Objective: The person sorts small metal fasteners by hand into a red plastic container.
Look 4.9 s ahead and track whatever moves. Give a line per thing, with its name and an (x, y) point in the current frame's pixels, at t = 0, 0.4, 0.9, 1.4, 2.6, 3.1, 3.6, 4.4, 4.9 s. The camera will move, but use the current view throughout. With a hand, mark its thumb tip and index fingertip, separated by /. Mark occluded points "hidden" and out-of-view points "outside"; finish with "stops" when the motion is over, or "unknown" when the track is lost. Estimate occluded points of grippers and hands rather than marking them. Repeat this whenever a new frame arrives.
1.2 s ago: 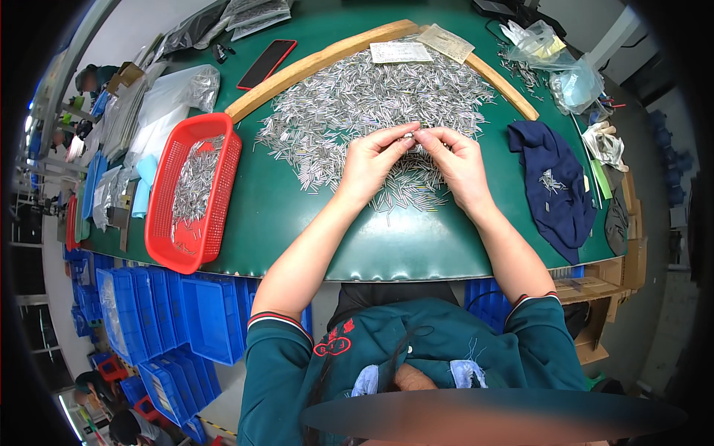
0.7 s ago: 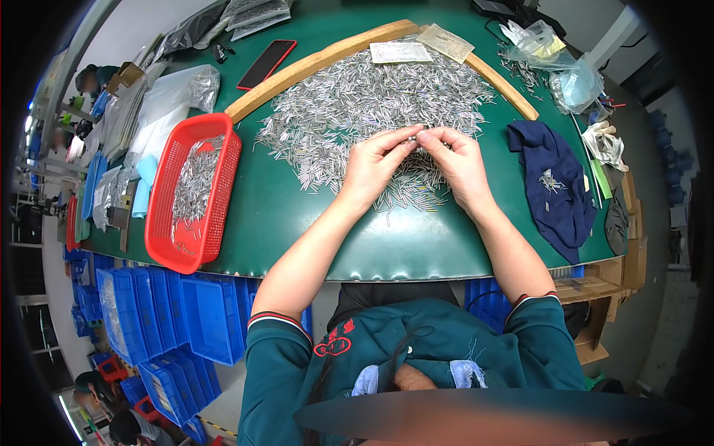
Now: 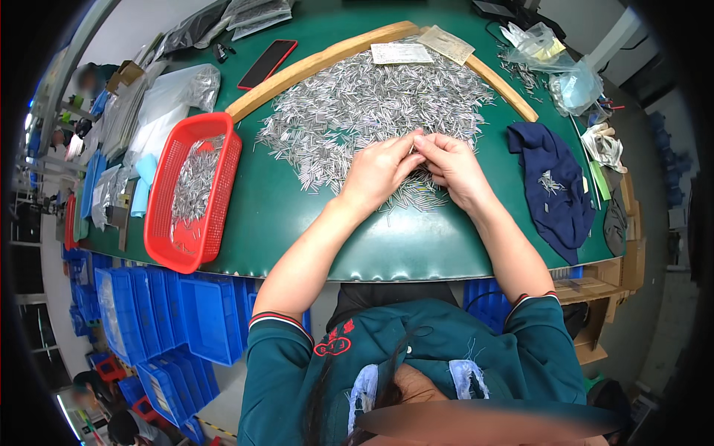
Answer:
small bunch of silver metal pins: (417, 140) (418, 144) (419, 143) (434, 155) hidden hidden hidden hidden hidden
small bunch of silver metal pins: hidden hidden hidden hidden (407, 138) (413, 136) (409, 133) (424, 138) (425, 139)
left hand: (418, 158)/(420, 132) (418, 157)/(418, 132) (418, 157)/(417, 135) (424, 159)/(425, 136) (400, 141)/(398, 135) (406, 144)/(409, 134) (406, 137)/(412, 129) (414, 151)/(419, 133) (412, 149)/(419, 134)
right hand: (419, 139)/(417, 150) (426, 135)/(422, 148) (427, 137)/(422, 147) (434, 123)/(424, 142) (423, 134)/(415, 146) (426, 132)/(416, 142) (425, 136)/(414, 137) (431, 129)/(426, 143) (431, 131)/(426, 145)

